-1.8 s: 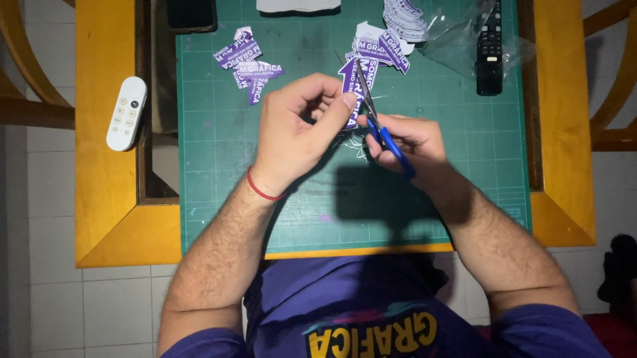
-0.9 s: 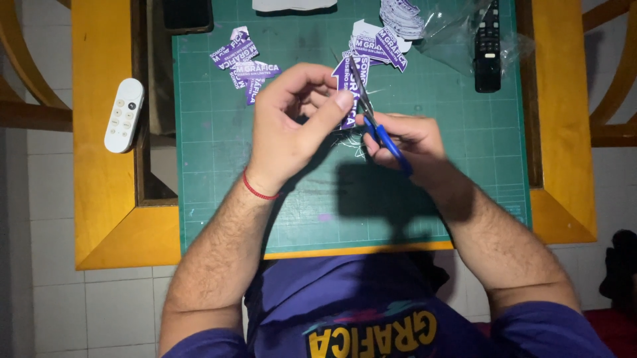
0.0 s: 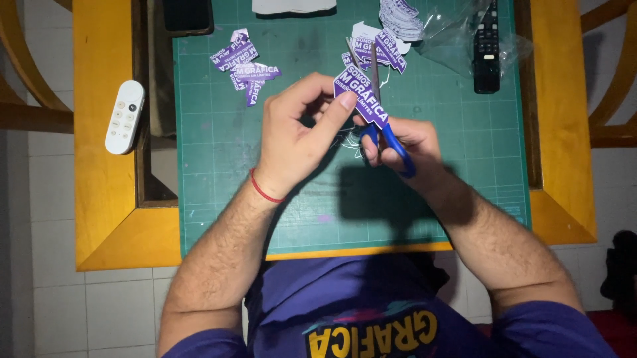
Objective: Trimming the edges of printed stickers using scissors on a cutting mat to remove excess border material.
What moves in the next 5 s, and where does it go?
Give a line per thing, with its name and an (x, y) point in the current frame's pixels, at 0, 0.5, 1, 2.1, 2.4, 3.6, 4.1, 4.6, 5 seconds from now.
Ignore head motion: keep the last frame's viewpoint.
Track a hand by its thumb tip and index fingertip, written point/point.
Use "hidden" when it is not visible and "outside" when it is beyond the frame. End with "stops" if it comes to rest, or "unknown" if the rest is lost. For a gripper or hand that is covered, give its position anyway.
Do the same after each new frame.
left hand: (351, 96)/(352, 103) (351, 97)/(356, 102) (350, 91)/(356, 105) (349, 90)/(356, 103) (349, 91)/(358, 98) (350, 89)/(355, 89) (349, 89)/(354, 93) (344, 88)/(348, 97) (344, 85)/(347, 98)
right hand: (382, 155)/(358, 124) (388, 155)/(361, 140) (387, 152)/(372, 155) (370, 147)/(370, 151) (368, 145)/(366, 143) (374, 143)/(367, 131) (373, 147)/(365, 143) (375, 147)/(364, 133) (375, 152)/(361, 120)

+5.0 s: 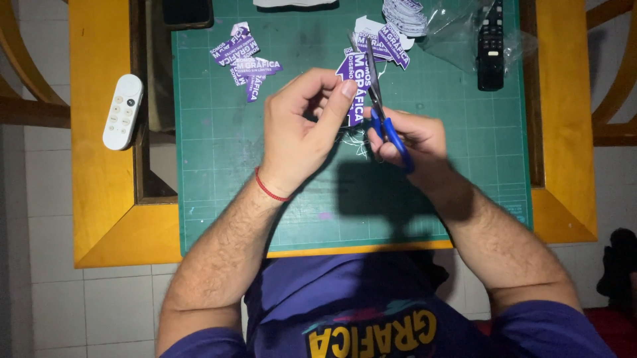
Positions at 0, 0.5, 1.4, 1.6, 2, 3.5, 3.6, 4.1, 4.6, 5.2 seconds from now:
purple printed sticker: (355, 87) (353, 89) (370, 92) (369, 93) (364, 93) (367, 99) stops
left hand: (347, 82)/(350, 95) (348, 86)/(344, 101) (359, 96)/(364, 103) (357, 95)/(362, 105) (354, 90)/(356, 105) (360, 100)/(358, 113) (363, 101)/(361, 113) (358, 99)/(354, 111) stops
right hand: (377, 150)/(363, 118) (382, 149)/(364, 113) (380, 151)/(370, 148) (378, 150)/(373, 152) (377, 149)/(372, 150) (383, 152)/(375, 154) (383, 150)/(375, 153) (387, 149)/(375, 150) (376, 145)/(376, 149) (371, 148)/(372, 145)

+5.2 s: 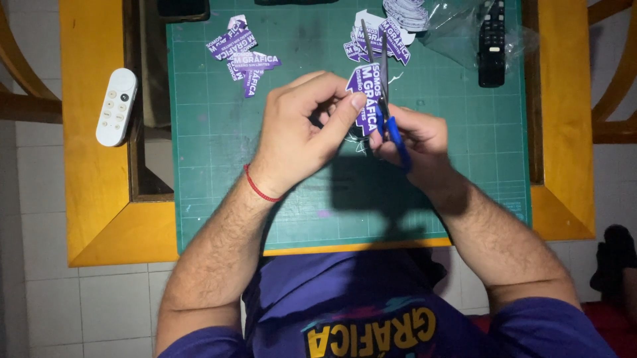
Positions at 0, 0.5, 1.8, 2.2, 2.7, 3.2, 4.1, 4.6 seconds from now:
left hand: (360, 96)/(355, 111) (357, 98)/(342, 118) (367, 101)/(364, 112) (358, 98)/(347, 115) (354, 96)/(337, 118) (372, 106)/(362, 126) (368, 102)/(355, 119) (357, 87)/(357, 96)
right hand: (372, 144)/(373, 142) (386, 148)/(374, 144) (388, 148)/(374, 146) (376, 143)/(375, 144) (371, 141)/(364, 125) (387, 146)/(372, 139) (388, 146)/(377, 146) (387, 142)/(372, 106)

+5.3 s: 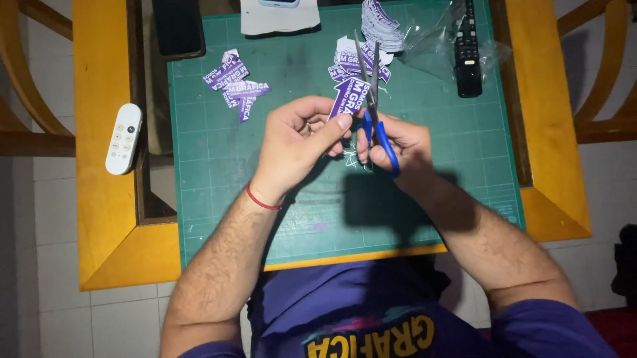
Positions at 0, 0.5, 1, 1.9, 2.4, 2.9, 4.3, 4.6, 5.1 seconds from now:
blue-handled scissors: (372, 110) (370, 110) (370, 110) (364, 112) (361, 116) (356, 120) (353, 127) (351, 127) (361, 121)
purple printed sticker: (347, 106) (343, 104) (342, 105) (327, 91) (319, 90) (311, 92) (309, 96) (310, 96) (321, 98)
left hand: (347, 120)/(347, 112) (343, 117)/(341, 110) (343, 117)/(342, 111) (322, 101)/(320, 96) (314, 91)/(314, 91) (331, 102)/(326, 103) (336, 102)/(335, 109) (335, 103)/(334, 109) (329, 104)/(328, 105)
right hand: (365, 150)/(356, 119) (368, 149)/(357, 116) (368, 149)/(356, 114) (364, 151)/(353, 119) (361, 154)/(351, 124) (357, 158)/(349, 129) (353, 165)/(353, 165) (350, 163)/(354, 163) (361, 160)/(347, 130)

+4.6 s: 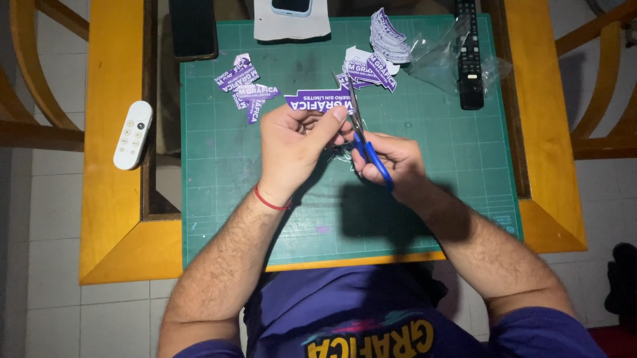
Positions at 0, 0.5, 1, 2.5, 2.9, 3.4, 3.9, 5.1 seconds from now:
blue-handled scissors: (358, 132) (368, 127) (371, 124) (361, 131) (362, 130) (365, 129) (373, 127) (368, 125)
purple printed sticker: (320, 100) (331, 102) (337, 109) (323, 97) (323, 97) (328, 101) (347, 117) (331, 107)
left hand: (344, 108)/(343, 114) (339, 108)/(337, 110) (346, 115)/(345, 115) (327, 101)/(328, 106) (328, 102)/(327, 107) (333, 104)/(331, 109) (356, 125)/(349, 124) (338, 109)/(334, 107)
right hand: (357, 166)/(359, 167) (366, 165)/(353, 135) (368, 163)/(355, 131) (360, 168)/(349, 137) (360, 166)/(351, 136) (362, 169)/(350, 135) (367, 167)/(355, 136) (362, 161)/(354, 132)

